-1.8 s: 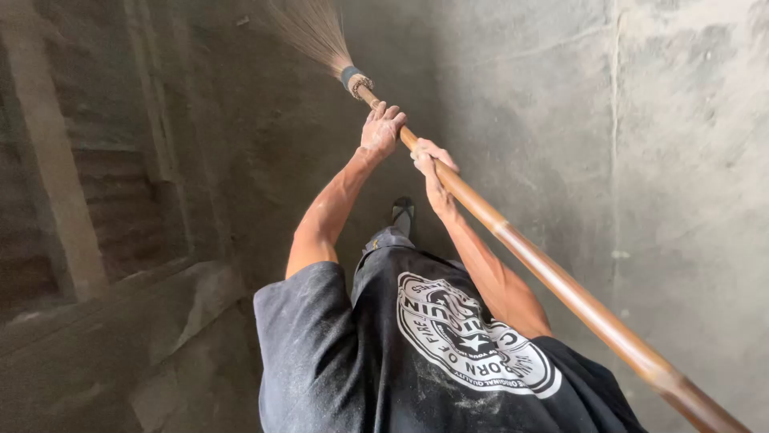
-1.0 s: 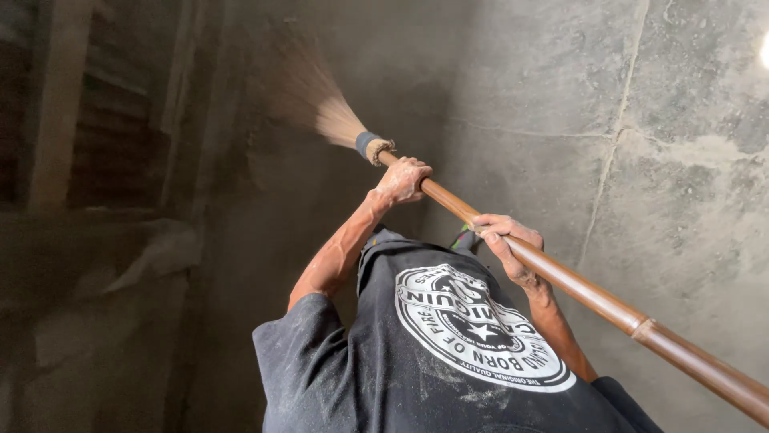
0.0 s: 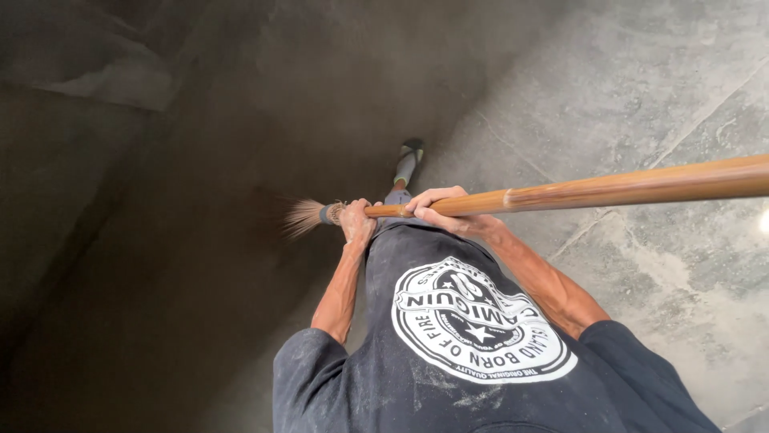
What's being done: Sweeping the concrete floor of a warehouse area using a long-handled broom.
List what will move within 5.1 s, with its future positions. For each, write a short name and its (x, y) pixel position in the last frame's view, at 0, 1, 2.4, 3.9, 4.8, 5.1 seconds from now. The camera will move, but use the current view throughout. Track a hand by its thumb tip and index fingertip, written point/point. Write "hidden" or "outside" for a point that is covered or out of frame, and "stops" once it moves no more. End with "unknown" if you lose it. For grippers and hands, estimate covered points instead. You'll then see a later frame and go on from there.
stick broom with long bamboo handle: (415, 209) (525, 53) (567, 143) (511, 141) (591, 32) (603, 65)
left hand: (380, 203)/(369, 211) (507, 39)/(516, 27) (531, 112)/(532, 98) (466, 113)/(454, 105) (560, 12)/outside (561, 40)/(570, 29)
right hand: (421, 212)/(418, 215) (520, 26)/(525, 24) (603, 160)/(603, 159) (573, 168)/(573, 169) (637, 88)/(642, 92) (672, 144)/(671, 149)

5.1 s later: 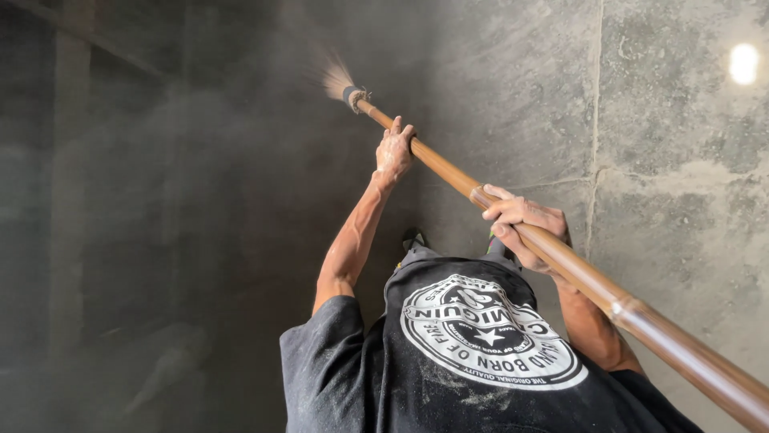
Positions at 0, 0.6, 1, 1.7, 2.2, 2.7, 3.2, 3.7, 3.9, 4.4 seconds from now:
stick broom with long bamboo handle: (439, 165) (489, 210) (455, 254) (430, 223) (450, 131) (496, 62) (615, 80) (760, 127) outside (763, 151)
left hand: (414, 144)/(414, 134) (431, 213)/(424, 206) (407, 266)/(394, 272) (395, 227)/(375, 230) (419, 141)/(405, 135) (463, 71)/(452, 58) (534, 95)/(542, 84) (675, 118)/(688, 111) (736, 133)/(750, 127) (692, 152)/(702, 145)
right hand: (496, 224)/(500, 225) (598, 204)/(595, 207) (570, 218)/(564, 219) (522, 199)/(527, 199) (563, 127)/(567, 128) (637, 105)/(640, 106) outside outside outside outside

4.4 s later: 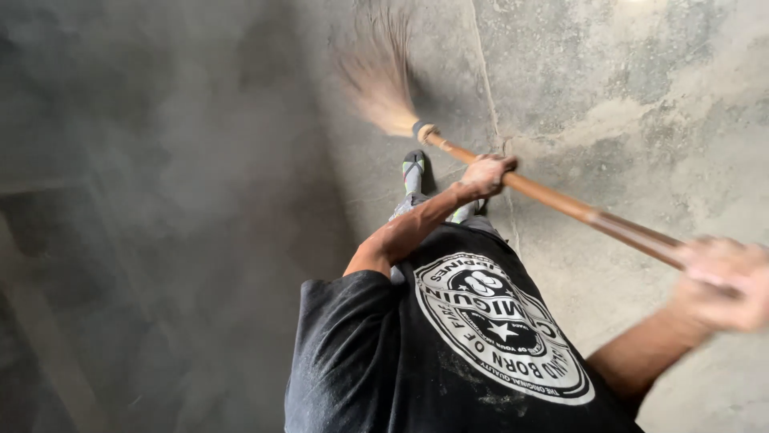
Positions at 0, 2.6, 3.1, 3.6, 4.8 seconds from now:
stick broom with long bamboo handle: (535, 191) (621, 377) outside outside (626, 409)
left hand: (506, 177)/(513, 169) (627, 365)/(629, 357) (749, 100)/(752, 99) outside (650, 416)/(655, 417)

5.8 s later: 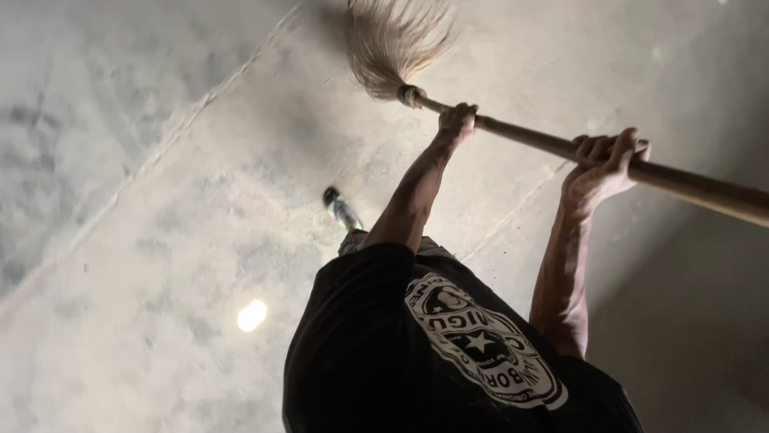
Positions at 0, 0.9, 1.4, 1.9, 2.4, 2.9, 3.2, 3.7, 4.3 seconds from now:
stick broom with long bamboo handle: (505, 131) (240, 123) (137, 154) (141, 69) outside outside outside (220, 30) (60, 137)
left hand: (474, 121)/(476, 113) (240, 131)/(237, 133) (146, 158)/(145, 162) (139, 70)/(138, 73) outside outside outside (224, 57)/(218, 53) (51, 161)/(44, 165)
right hand: (630, 127)/(619, 150) (224, 56)/(245, 73) (78, 89)/(106, 103) outside/(156, 21) outside outside outside outside (28, 95)/(39, 100)

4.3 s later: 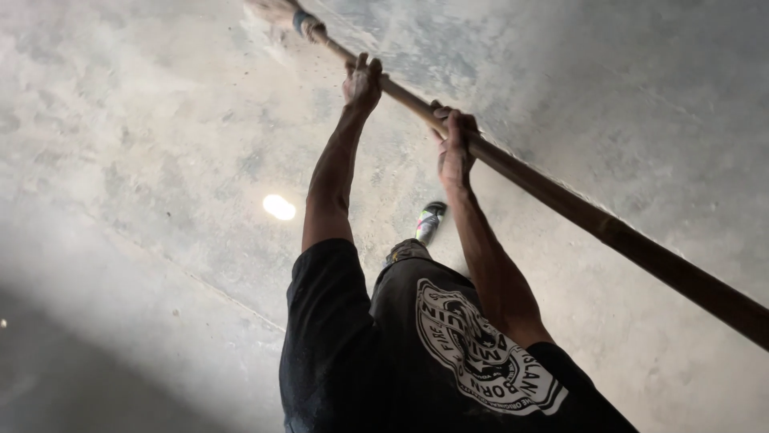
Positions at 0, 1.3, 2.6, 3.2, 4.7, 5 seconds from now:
stick broom with long bamboo handle: (415, 105) (691, 255) (570, 109) (417, 5) outside (767, 200)
left hand: (385, 74)/(380, 69) (678, 223)/(682, 213) (543, 100)/(547, 92) outside (746, 192)/outside (725, 193)/(742, 192)
right hand: (453, 117)/(450, 119) (753, 309)/(735, 305) (619, 93)/(609, 101) outside outside outside

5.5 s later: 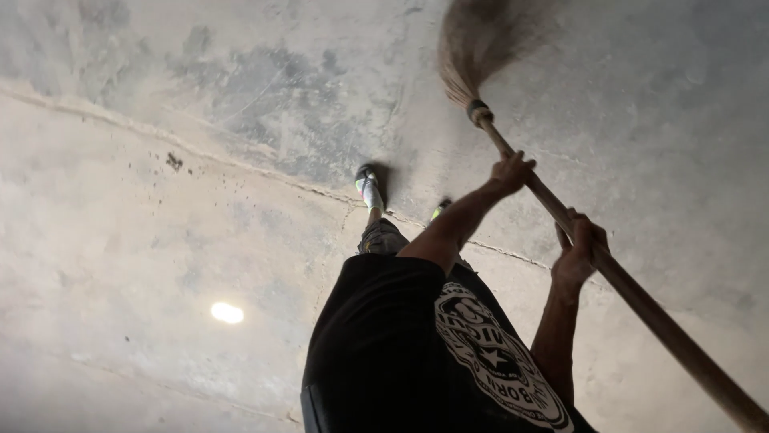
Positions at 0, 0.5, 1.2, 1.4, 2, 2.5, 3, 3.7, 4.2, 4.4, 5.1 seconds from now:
stick broom with long bamboo handle: (549, 201) (360, 105) (187, 129) (201, 106) outside outside outside outside (116, 106) (77, 131) outside
left hand: (530, 174)/(533, 165) (346, 110)/(342, 98) (182, 133)/(174, 130) (190, 106)/(176, 103) outside outside outside (249, 14)/(243, 3) (140, 129)/(130, 121) (99, 147)/(94, 152) outside
right hand: (584, 220)/(584, 219) (366, 99)/(366, 98) (165, 122)/(162, 123) (185, 97)/(179, 96) outside outside outside outside (62, 88)/(65, 90) (22, 110)/(30, 113) outside

